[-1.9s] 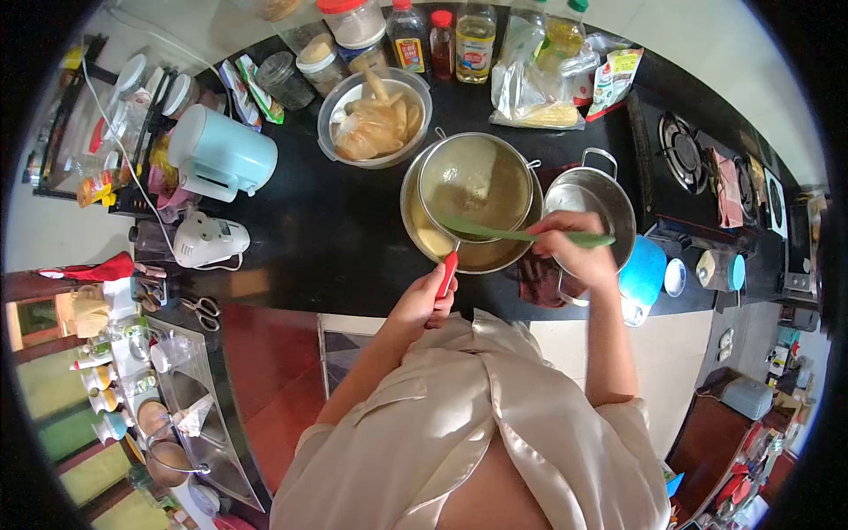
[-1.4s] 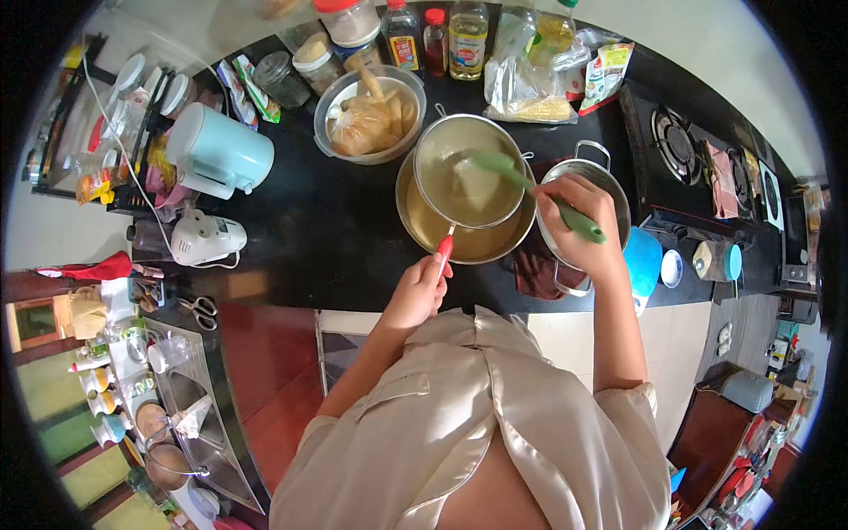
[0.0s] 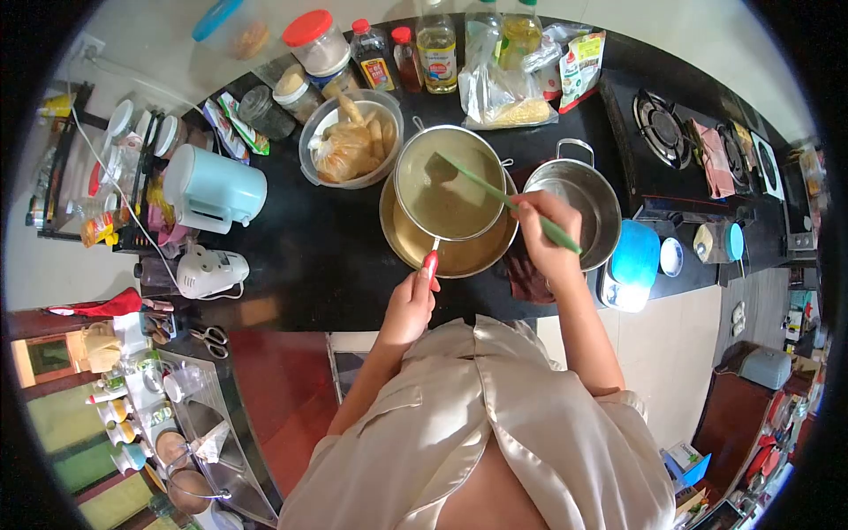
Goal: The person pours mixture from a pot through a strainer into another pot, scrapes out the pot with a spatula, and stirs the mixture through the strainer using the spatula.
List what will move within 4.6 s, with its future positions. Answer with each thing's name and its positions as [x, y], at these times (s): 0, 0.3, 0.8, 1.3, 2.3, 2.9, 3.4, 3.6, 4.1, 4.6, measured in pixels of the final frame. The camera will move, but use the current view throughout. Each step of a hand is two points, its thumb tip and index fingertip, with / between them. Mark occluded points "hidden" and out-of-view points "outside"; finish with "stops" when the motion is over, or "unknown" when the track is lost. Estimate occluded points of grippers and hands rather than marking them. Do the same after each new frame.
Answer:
metal mesh strainer with red handle: hidden [452, 185] [448, 181] [445, 183] [436, 188] [447, 167] [439, 192] [447, 182] [460, 178] [465, 168]
green silicone spatula: [506, 201] [522, 201] [514, 204] [522, 194] [541, 177] [526, 231] [531, 184] [520, 203] [541, 183] [528, 207]
right hand: [520, 211]/[514, 213] [539, 204]/[522, 205] [527, 224]/[523, 213] [584, 204]/[557, 206] [585, 180]/[566, 180] [568, 220]/[553, 226] [577, 186]/[560, 187] [562, 195]/[546, 198] [582, 186]/[565, 187] [572, 194]/[557, 201]

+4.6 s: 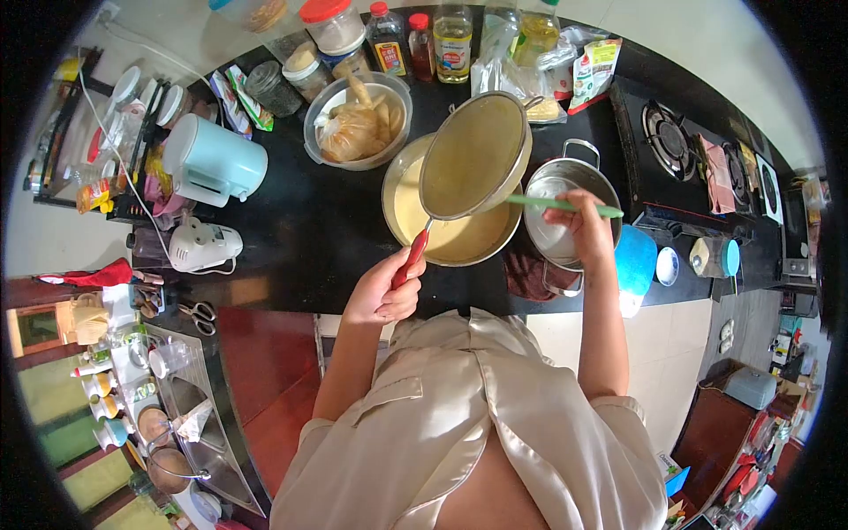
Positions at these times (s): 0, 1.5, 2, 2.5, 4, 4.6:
metal mesh strainer with red handle: [474, 156] [458, 168] [447, 173] [448, 159] [435, 156] [422, 157]
green silicone spatula: [533, 201] [545, 191] [552, 184] [530, 222] [530, 223] [537, 216]
left hand: [403, 247]/[407, 276] [389, 250]/[397, 281] [380, 254]/[388, 284] [395, 239]/[403, 268] [398, 254]/[401, 276] [370, 252]/[385, 281]
right hand: [578, 193]/[561, 198] [584, 190]/[568, 190] [597, 193]/[579, 192] [575, 215]/[559, 217] [578, 224]/[558, 225] [581, 222]/[565, 223]

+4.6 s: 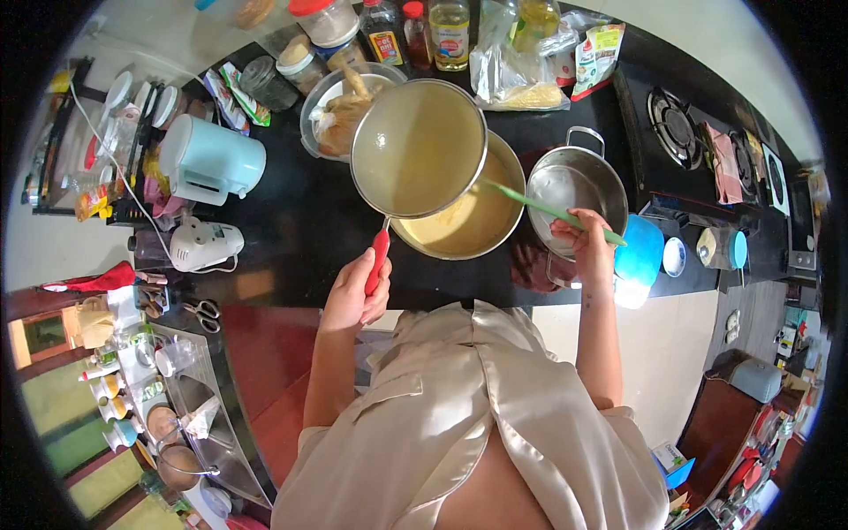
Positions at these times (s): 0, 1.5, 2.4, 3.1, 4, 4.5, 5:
metal mesh strainer with red handle: [419, 148] [441, 147] [433, 165] [458, 160] [467, 158] [483, 158] [466, 140]
green silicone spatula: [541, 207] [526, 221] [543, 189] [546, 192] [537, 189] [547, 169] [528, 200]
left hand: [368, 248]/[384, 277] [405, 242]/[416, 267] [364, 255]/[376, 288] [391, 249]/[398, 280] [397, 248]/[400, 279] [407, 247]/[406, 277] [399, 225]/[402, 253]
right hand: [586, 213]/[569, 213] [565, 221]/[548, 221] [591, 198]/[571, 196] [580, 194]/[561, 195] [573, 182]/[554, 185] [580, 165]/[562, 165] [576, 190]/[560, 194]

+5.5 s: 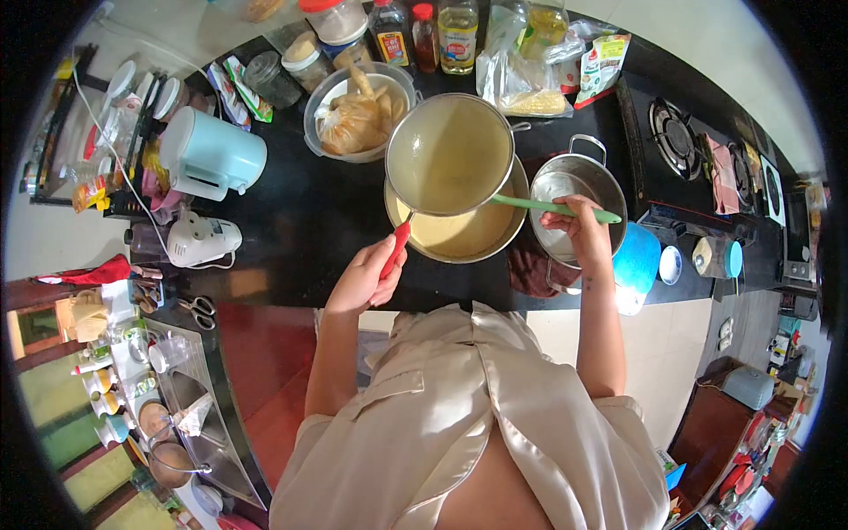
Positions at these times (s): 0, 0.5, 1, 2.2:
metal mesh strainer with red handle: [449, 155] [447, 157] [457, 163] [470, 159]
green silicone spatula: [530, 204] [538, 202] [549, 193] [545, 170]
right hand: [577, 199]/[558, 200] [581, 202]/[562, 202] [590, 200]/[571, 198] [583, 172]/[564, 172]

